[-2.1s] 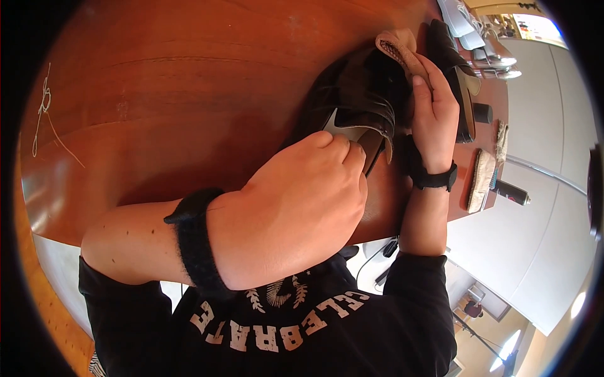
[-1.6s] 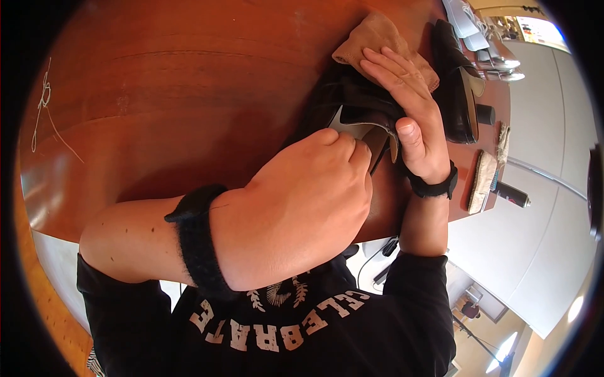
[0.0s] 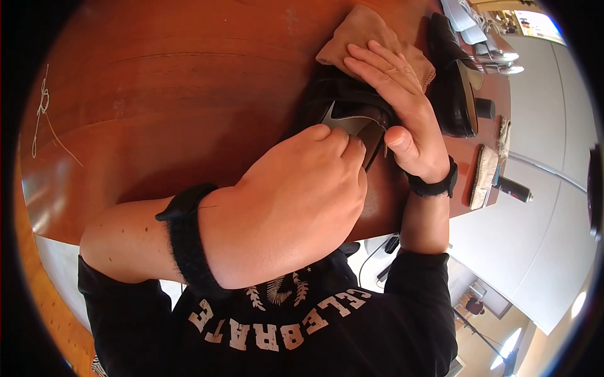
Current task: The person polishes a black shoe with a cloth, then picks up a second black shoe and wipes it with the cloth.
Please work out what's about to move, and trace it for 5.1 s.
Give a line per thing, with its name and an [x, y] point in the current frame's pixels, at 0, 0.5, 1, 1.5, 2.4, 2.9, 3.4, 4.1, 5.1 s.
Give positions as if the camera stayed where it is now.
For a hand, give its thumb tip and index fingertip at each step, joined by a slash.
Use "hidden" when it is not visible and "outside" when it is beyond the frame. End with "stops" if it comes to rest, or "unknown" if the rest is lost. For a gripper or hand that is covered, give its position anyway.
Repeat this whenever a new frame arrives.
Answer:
tan polishing cloth: [374, 48] [407, 46] [403, 45] [396, 42] [386, 46] [383, 60] [400, 51] [366, 49] [406, 49]
right hand: [379, 154]/[355, 61] [379, 86]/[397, 43] [412, 75]/[405, 54] [409, 77]/[397, 51] [409, 82]/[397, 59] [409, 96]/[393, 72] [409, 77]/[402, 55] [415, 124]/[373, 63] [417, 76]/[414, 52]

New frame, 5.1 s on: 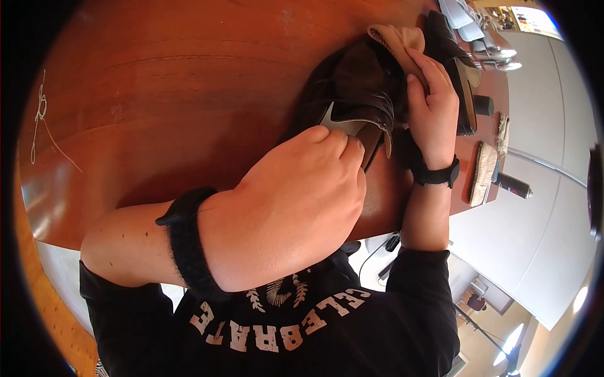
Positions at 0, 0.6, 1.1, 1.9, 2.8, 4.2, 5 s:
tan polishing cloth: [403, 48] [381, 44] [371, 46] [401, 65] [403, 65] [407, 68] [408, 68]
right hand: [414, 75]/[411, 50] [395, 80]/[386, 58] [392, 90]/[381, 64] [411, 89]/[408, 69] [406, 88]/[404, 69] [408, 86]/[411, 68] [409, 83]/[410, 65]

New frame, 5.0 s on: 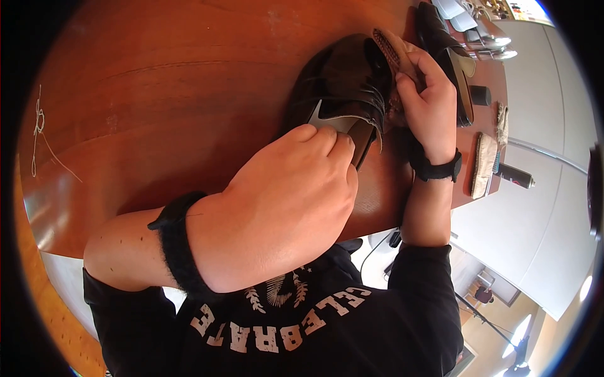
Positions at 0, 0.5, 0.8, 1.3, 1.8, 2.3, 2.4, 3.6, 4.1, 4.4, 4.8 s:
tan polishing cloth: [398, 60] [396, 60] [384, 64] [399, 60] [399, 61] hidden hidden [400, 61] [391, 63] [394, 62] [382, 69]
right hand: [400, 76]/[401, 58] [399, 78]/[398, 60] [394, 83]/[392, 68] [403, 72]/[404, 54] [401, 72]/[406, 56] unknown

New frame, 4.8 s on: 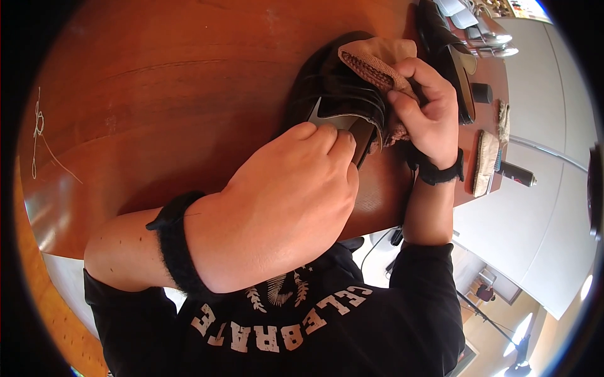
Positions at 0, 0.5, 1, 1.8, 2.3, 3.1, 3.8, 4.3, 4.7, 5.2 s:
black leather loafer: [345, 96] [345, 95] [345, 95] [348, 68] [374, 69] [367, 71] [362, 93] [363, 101] [355, 101] [354, 101]
tan polishing cloth: [382, 66] [398, 61] [395, 61] [389, 54] [408, 50] [408, 40] [391, 48] [391, 47] [388, 48] [401, 50]
left hand: [318, 222]/[321, 180] [317, 221]/[319, 181] [318, 222]/[321, 179] [329, 178]/[335, 149] [355, 143]/[368, 106] [348, 148]/[359, 109] [319, 202]/[324, 176] [312, 223]/[327, 192] [304, 212]/[322, 184] [303, 211]/[322, 184]
right hand: [391, 95]/[388, 77] [400, 77]/[402, 59] [400, 76]/[398, 61] [389, 83]/[391, 61] [397, 101]/[404, 73] [392, 87]/[409, 42] [420, 81]/[418, 45] [397, 70]/[397, 53] [395, 70]/[393, 54] [400, 66]/[397, 54]

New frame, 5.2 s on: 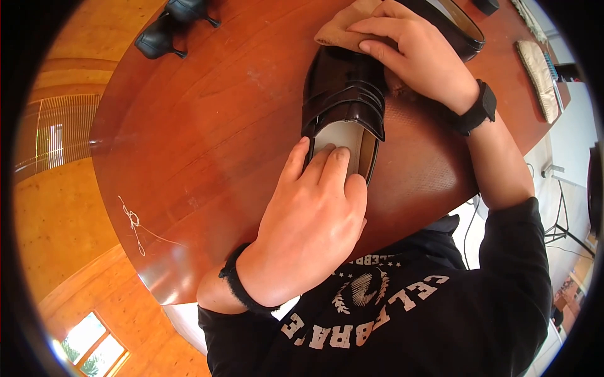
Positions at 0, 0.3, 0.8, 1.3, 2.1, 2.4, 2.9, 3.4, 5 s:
tan polishing cloth: [353, 30] [348, 35] [358, 32] [361, 30] [358, 35] [355, 42] [354, 61] [354, 48] [351, 51]
right hand: [364, 45]/[355, 36] [365, 53]/[354, 38] [363, 40]/[358, 25] [372, 42]/[367, 25] [366, 45]/[362, 26] [363, 56]/[357, 39] [369, 82]/[351, 69] [365, 58]/[355, 42] [363, 66]/[352, 49]

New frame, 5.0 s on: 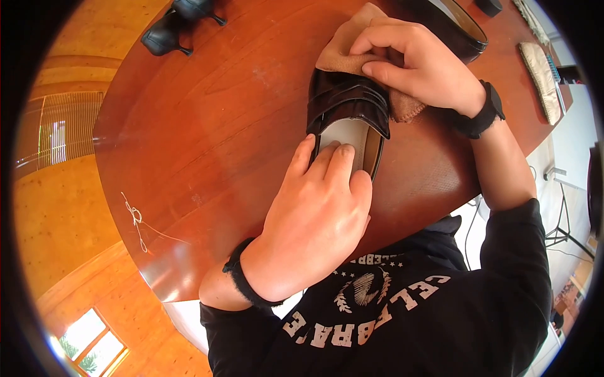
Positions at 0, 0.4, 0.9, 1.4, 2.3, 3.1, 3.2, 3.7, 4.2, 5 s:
tan polishing cloth: [357, 50] [365, 33] [366, 33] [366, 32] [367, 30] [348, 49] [349, 44] [358, 32] [358, 32] [365, 29]
right hand: [368, 64]/[358, 49] [376, 42]/[371, 23] [368, 45]/[369, 21] [368, 45]/[372, 23] [376, 42]/[373, 23] [364, 63]/[357, 54] [365, 55]/[359, 46] [371, 38]/[367, 25] [371, 42]/[368, 29] [372, 48]/[374, 20]

